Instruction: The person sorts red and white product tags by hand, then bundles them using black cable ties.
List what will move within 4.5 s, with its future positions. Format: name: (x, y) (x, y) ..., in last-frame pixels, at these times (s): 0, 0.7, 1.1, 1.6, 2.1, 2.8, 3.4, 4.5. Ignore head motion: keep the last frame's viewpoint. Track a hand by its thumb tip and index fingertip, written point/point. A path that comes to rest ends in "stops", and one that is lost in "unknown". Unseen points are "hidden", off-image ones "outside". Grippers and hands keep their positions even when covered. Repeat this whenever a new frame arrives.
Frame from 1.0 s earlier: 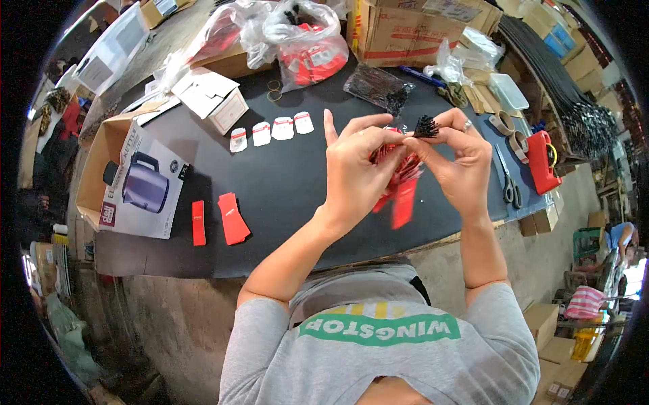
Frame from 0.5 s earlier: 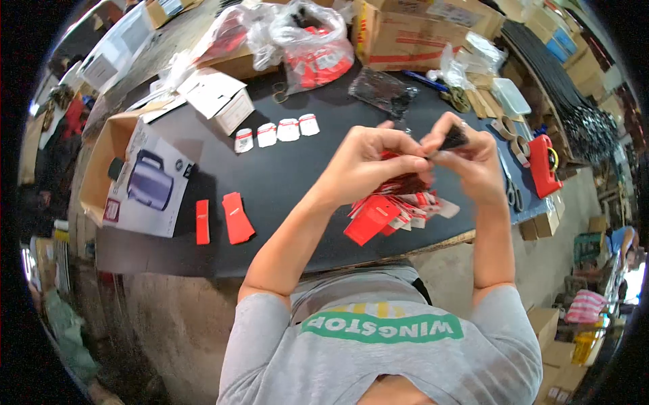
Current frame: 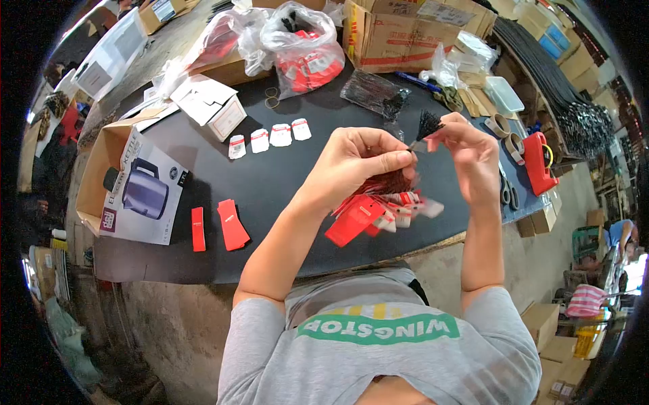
bundle of red and white tags with black ties: (387, 194) (362, 224) (341, 169) (347, 226) (340, 230) (349, 211) (358, 208) (359, 200)
left hand: (407, 155)/(407, 161) (394, 199)/(400, 197) (374, 164)/(367, 157) (376, 210)/(381, 203) (366, 220)/(372, 217) (375, 180)/(374, 167) (375, 187)/(379, 175) (377, 183)/(375, 170)
right hand: (449, 149)/(435, 132) (398, 201)/(402, 179) (379, 157)/(386, 142) (381, 202)/(377, 189) (369, 220)/(368, 203) (361, 172)/(382, 162) (367, 177)/(382, 168) (365, 174)/(377, 164)

